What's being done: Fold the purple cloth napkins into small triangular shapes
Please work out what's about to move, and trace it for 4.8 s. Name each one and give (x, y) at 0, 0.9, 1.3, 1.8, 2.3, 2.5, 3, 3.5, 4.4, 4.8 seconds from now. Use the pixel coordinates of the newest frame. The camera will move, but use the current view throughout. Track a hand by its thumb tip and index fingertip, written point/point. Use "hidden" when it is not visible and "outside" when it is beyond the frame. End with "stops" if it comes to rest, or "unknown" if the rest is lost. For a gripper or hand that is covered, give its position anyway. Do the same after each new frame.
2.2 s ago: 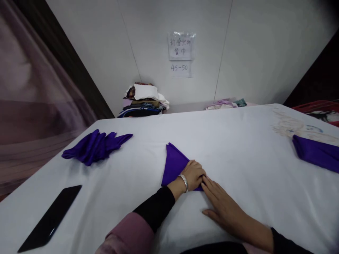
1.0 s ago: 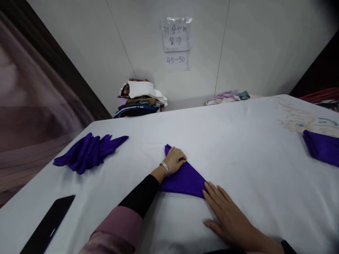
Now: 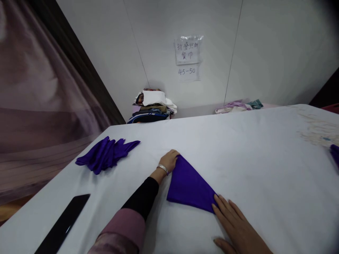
purple cloth napkin: (189, 186) (188, 186) (190, 187) (195, 188) (194, 187) (193, 187) (197, 187) (198, 188) (199, 194) (196, 189)
left hand: (176, 158)/(181, 155) (179, 154)/(180, 155) (190, 162)/(181, 158) (199, 169)/(182, 156) (197, 168)/(182, 156) (197, 169)/(182, 156) (197, 169)/(182, 156) (197, 169)/(182, 156) (193, 170)/(183, 157) (198, 170)/(182, 157)
right hand: (218, 236)/(211, 208) (218, 237)/(212, 208) (218, 236)/(212, 207) (218, 237)/(211, 206) (201, 215)/(199, 182) (193, 210)/(195, 181) (217, 241)/(209, 205) outside/(222, 211) (189, 185)/(186, 166) (215, 230)/(204, 197)

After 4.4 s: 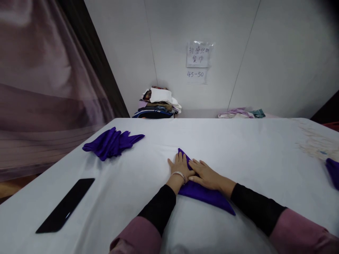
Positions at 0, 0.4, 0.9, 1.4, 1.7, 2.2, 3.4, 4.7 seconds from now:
purple cloth napkin: (198, 190) (195, 184) (197, 185) (196, 185) (198, 184) (197, 180) (199, 183) (197, 181)
right hand: (190, 180)/(187, 163) (211, 222)/(203, 192) (234, 243)/(222, 210) (229, 237)/(217, 210) (241, 251)/(229, 219) (255, 240)/(242, 219) (236, 212)/(236, 217) (231, 208)/(225, 202)

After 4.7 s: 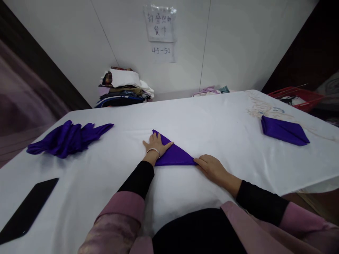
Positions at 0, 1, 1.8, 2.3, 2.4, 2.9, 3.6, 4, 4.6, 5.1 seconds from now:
right hand: (198, 165)/(194, 162) (201, 169)/(200, 172) (196, 166)/(196, 165) (196, 169)/(187, 160) (197, 170)/(188, 160) (194, 170)/(185, 152) (192, 180)/(182, 163) (192, 170)/(184, 150) (152, 140)/(149, 134) (157, 131)/(157, 131)

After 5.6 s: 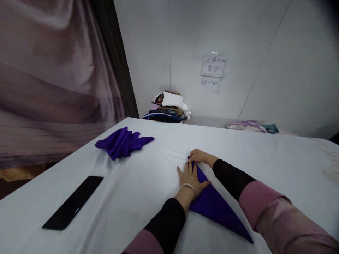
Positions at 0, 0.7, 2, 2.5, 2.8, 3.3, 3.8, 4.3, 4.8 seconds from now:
purple cloth napkin: (211, 201) (217, 170) (243, 192) (238, 189) (237, 195) (228, 188) (227, 188) stops
left hand: (211, 181)/(195, 163) (224, 194)/(218, 176) (260, 233)/(261, 212) (247, 226)/(238, 197) (244, 220)/(226, 188) (240, 231)/(235, 202) (242, 235)/(241, 207) stops

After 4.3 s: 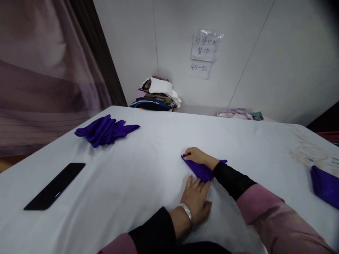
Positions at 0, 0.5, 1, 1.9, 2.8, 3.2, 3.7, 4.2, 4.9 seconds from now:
purple cloth napkin: (202, 169) (201, 169) (201, 169) (201, 170) (202, 168) (203, 168) (201, 145) (196, 165) (198, 165)
left hand: (211, 205)/(211, 182) (211, 204)/(212, 183) (210, 202)/(211, 183) (201, 178)/(197, 164) (188, 159)/(187, 160) (186, 159)/(186, 156) (182, 149)/(184, 150) (175, 171)/(180, 171) (180, 168)/(178, 170)
right hand: (184, 158)/(184, 159) (184, 158)/(184, 158) (183, 158)/(184, 156) (182, 160)/(185, 155) (212, 171)/(212, 158) (217, 164)/(213, 159) (225, 153)/(221, 154) (222, 178)/(213, 175) (183, 175)/(184, 157)

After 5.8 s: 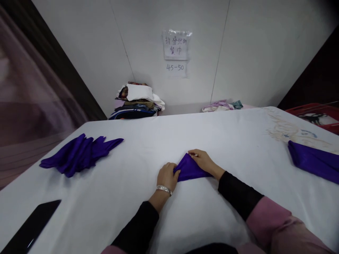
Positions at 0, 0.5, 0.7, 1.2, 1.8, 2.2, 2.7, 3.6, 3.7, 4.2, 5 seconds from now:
left hand: (177, 171)/(178, 169) (179, 173)/(184, 153) (179, 172)/(182, 152) (180, 171)/(183, 152) (181, 171)/(184, 154) (181, 172)/(188, 156) (182, 171)/(186, 154) (183, 171)/(186, 153) (183, 172)/(187, 153) (183, 172)/(188, 153) (187, 168)/(188, 154)

